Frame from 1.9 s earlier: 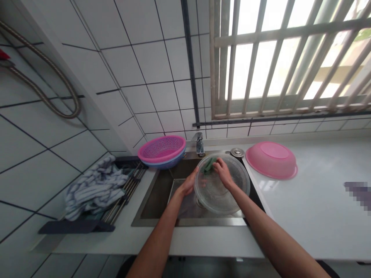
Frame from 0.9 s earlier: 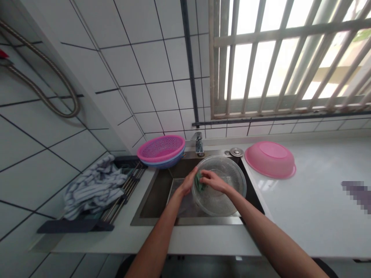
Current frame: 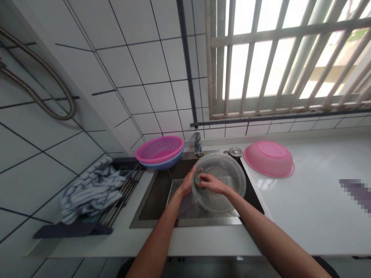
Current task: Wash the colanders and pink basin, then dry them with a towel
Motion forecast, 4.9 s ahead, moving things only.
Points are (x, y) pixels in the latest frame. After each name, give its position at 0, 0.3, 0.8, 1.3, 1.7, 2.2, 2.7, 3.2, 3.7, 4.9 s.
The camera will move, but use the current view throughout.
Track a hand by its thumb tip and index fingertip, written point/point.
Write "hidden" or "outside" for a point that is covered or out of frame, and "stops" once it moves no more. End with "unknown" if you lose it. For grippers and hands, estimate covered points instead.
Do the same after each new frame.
green scouring cloth: (198, 179) (200, 176) (198, 180) (204, 170) (200, 184) (201, 172) (214, 165) (207, 169) (200, 184) (211, 165)
right hand: (200, 184)/(201, 183) (202, 180)/(200, 179) (199, 184)/(197, 183) (206, 171)/(205, 164) (201, 184)/(196, 179) (204, 175)/(200, 169) (216, 163)/(216, 160) (209, 167)/(209, 164) (198, 185)/(198, 184) (210, 166)/(209, 163)

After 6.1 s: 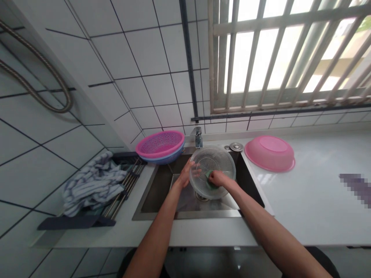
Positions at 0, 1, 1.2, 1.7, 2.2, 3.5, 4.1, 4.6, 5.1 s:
clear plastic basin: (213, 173) (216, 179) (217, 177) (214, 175) (211, 171) (216, 179) (214, 178) (212, 176) (216, 181)
green scouring cloth: (210, 179) (212, 164) (200, 170) (211, 170) (203, 180) (209, 166) (218, 174) (202, 185) (204, 167)
right hand: (209, 179)/(211, 182) (213, 168)/(211, 165) (203, 176)/(200, 176) (212, 168)/(212, 165) (209, 181)/(209, 184) (211, 172)/(207, 168) (218, 175)/(218, 174) (208, 187)/(207, 189) (208, 176)/(204, 173)

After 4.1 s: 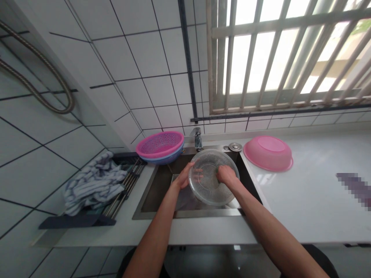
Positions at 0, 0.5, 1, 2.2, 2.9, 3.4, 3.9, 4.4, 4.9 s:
green scouring cloth: (218, 174) (201, 185) (204, 166) (215, 180) (213, 182) (203, 169) (214, 168) (200, 184) (206, 192)
left hand: (194, 163)/(199, 161) (192, 162)/(196, 159) (196, 164)/(201, 162) (190, 161)/(194, 159) (190, 161)/(194, 158) (194, 163)/(199, 161) (192, 162)/(198, 161) (191, 162)/(196, 160) (194, 165)/(201, 175)
right hand: (218, 175)/(217, 174) (208, 187)/(206, 189) (208, 175)/(204, 173) (216, 180)/(217, 180) (214, 183)/(214, 184) (207, 177)/(202, 174) (218, 173)/(218, 172) (206, 190)/(206, 191) (212, 202)/(211, 196)

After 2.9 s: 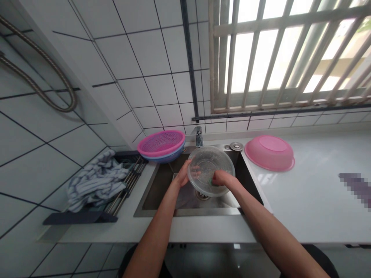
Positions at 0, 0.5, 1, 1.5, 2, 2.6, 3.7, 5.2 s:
clear plastic basin: (211, 171) (214, 177) (213, 175) (212, 174) (213, 182) (212, 186) (200, 180) (201, 180)
green scouring cloth: (213, 181) (204, 168) (215, 167) (200, 183) (207, 191) (214, 162) (197, 168) (199, 164)
left hand: (191, 160)/(195, 157) (194, 162)/(200, 160) (193, 161)/(198, 160) (192, 161)/(197, 159) (194, 164)/(201, 174) (202, 165)/(201, 173) (194, 159)/(197, 169) (191, 158)/(197, 168)
right hand: (214, 182)/(215, 183) (208, 176)/(202, 173) (219, 173)/(218, 171) (206, 189)/(206, 190) (212, 201)/(211, 195) (216, 168)/(215, 168) (199, 173)/(196, 170) (202, 171)/(199, 163)

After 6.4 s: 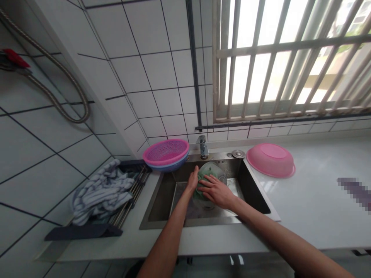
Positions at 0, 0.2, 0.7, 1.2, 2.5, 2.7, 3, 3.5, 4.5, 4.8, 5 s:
clear plastic basin: (211, 181) (209, 188) (209, 189) (211, 190) (209, 185) (209, 186) (209, 183) (208, 186) (208, 185) (209, 182) (208, 187)
green scouring cloth: (202, 181) (207, 174) (208, 173) (211, 175) (204, 184) (207, 173) (202, 184) (205, 174) (203, 179) (203, 185) (204, 173)
right hand: (204, 193)/(197, 187) (210, 177)/(207, 169) (211, 178)/(208, 170) (216, 175)/(212, 168) (208, 188)/(201, 181) (210, 178)/(206, 168) (205, 187)/(200, 179) (208, 181)/(203, 172) (211, 188)/(205, 176) (206, 185)/(202, 177) (204, 181)/(202, 172)

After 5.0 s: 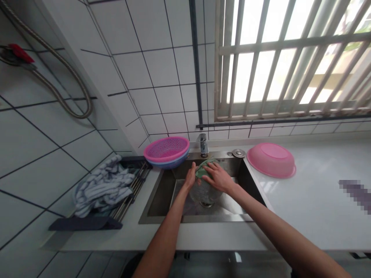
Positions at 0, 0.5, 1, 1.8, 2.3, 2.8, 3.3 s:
green scouring cloth: (203, 171) (202, 178) (215, 171) (205, 177) (203, 182) (205, 178) (208, 177)
left hand: (195, 162)/(203, 170) (195, 162)/(201, 168) (201, 166)/(204, 173) (201, 165)/(205, 173) (198, 162)/(203, 171) stops
right hand: (203, 178)/(201, 170) (199, 187)/(196, 179) (219, 166)/(216, 161) (209, 175)/(206, 168) (205, 185)/(200, 176) (206, 180)/(202, 172) (209, 176)/(207, 168)

